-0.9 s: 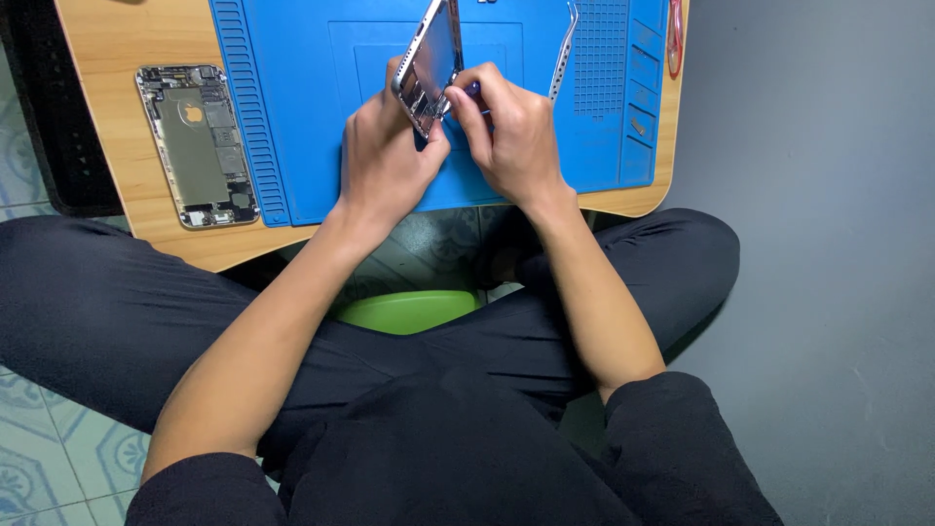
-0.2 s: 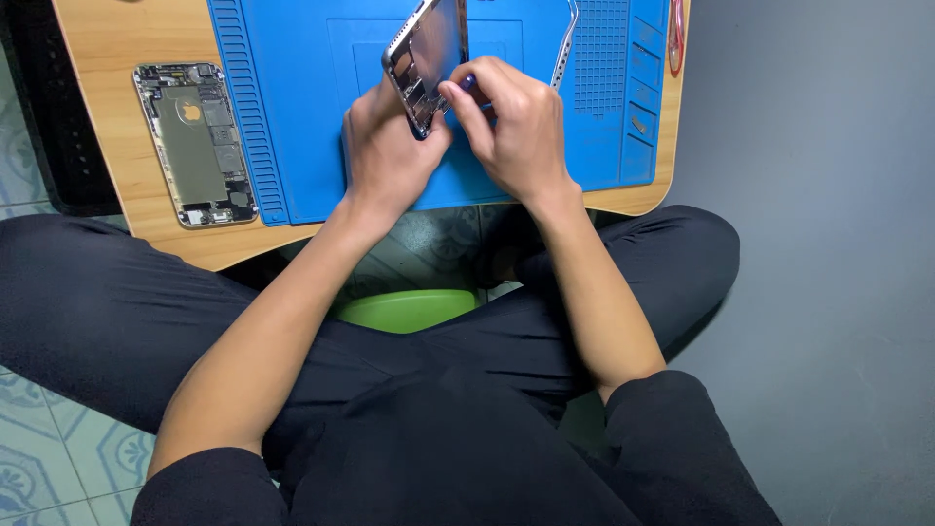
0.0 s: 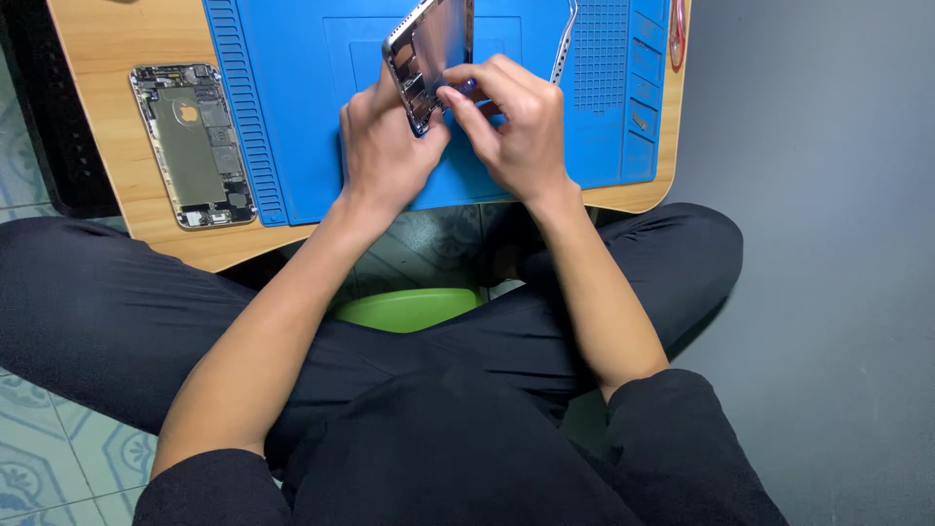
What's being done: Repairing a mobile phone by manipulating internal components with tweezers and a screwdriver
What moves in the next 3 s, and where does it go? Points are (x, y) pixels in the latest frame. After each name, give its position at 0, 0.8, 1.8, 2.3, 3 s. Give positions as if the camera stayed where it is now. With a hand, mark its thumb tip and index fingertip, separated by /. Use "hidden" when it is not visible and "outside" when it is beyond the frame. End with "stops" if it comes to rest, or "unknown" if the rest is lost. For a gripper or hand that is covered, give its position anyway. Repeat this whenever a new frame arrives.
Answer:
small blue screwdriver: (467, 86) (457, 83) (448, 82) (444, 75) (453, 79)
right hand: (443, 87)/(448, 77) (448, 89)/(452, 62) (440, 93)/(449, 55) stops

